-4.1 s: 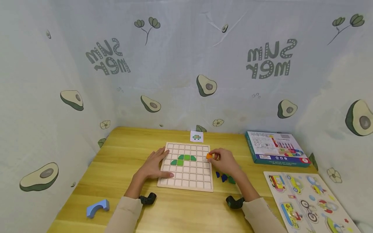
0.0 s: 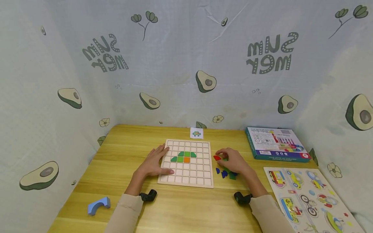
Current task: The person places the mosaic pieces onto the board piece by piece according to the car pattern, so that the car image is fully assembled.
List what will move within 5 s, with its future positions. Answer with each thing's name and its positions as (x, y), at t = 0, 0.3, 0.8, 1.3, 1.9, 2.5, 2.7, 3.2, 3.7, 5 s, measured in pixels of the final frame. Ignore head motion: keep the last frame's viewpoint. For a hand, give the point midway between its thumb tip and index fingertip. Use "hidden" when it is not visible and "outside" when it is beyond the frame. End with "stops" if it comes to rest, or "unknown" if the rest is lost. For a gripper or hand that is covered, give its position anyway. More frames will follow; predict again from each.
red quarter-circle tile: (217, 158) (217, 158) (217, 157) (207, 156) (195, 158) stops
right hand: (224, 159) (224, 160) (224, 159) (214, 159) (201, 161) (199, 162) (199, 162) (213, 159) (232, 157) (237, 161)

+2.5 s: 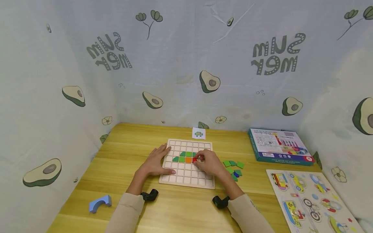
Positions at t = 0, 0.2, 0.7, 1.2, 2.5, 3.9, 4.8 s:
dark green quarter-circle tile: (233, 163) (233, 163) hidden hidden (233, 161) (202, 160) (202, 161)
right hand: (201, 162) (201, 162) (215, 160) (235, 159) (240, 163) (209, 163) (215, 161)

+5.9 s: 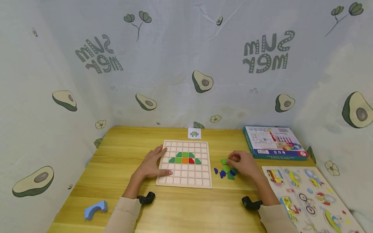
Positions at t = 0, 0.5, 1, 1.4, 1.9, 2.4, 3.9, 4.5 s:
dark green quarter-circle tile: hidden (234, 170) (235, 171) (235, 170) (226, 164) (201, 161) (173, 164) (173, 164)
right hand: (235, 162) (242, 171) (244, 175) (244, 174) (232, 167) (209, 164) (180, 165) (188, 164)

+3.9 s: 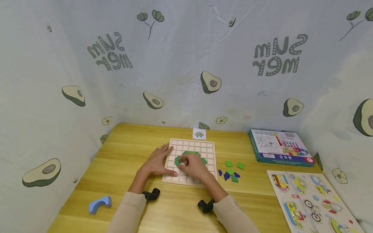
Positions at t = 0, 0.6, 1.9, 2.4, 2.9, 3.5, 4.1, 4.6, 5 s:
light green square tile: (241, 166) (241, 166) (242, 165) (241, 166) (233, 161) (205, 161) (188, 164) (184, 165) (184, 164)
right hand: (184, 165) (193, 164) (248, 167) (251, 169) (242, 164) (215, 163) (195, 166) stops

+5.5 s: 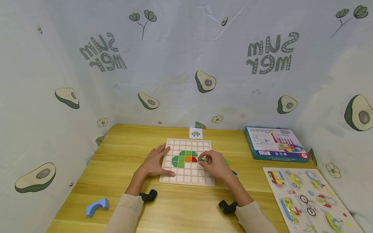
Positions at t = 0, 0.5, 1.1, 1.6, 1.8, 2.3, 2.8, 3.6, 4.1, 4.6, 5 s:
light green square tile: (228, 162) (226, 161) (225, 160) (226, 159) (226, 159) (223, 159) (206, 159) (189, 164) stops
right hand: (206, 162) (224, 160) (233, 160) (235, 162) (235, 162) (232, 160) (216, 161) (198, 166) (196, 166) (198, 165) (215, 163)

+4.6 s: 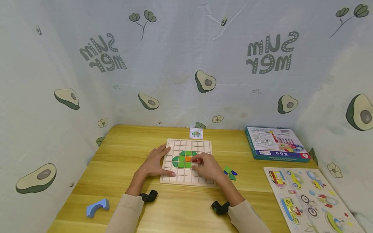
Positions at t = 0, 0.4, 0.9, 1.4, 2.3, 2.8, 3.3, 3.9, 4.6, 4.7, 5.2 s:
light green square tile: (227, 170) (228, 169) (228, 167) (228, 166) (228, 162) (223, 159) (205, 160) (195, 165) stops
right hand: (198, 165) (215, 163) (233, 166) (236, 164) (236, 164) (232, 161) (214, 163) (203, 167) (209, 166) (214, 166) (231, 168)

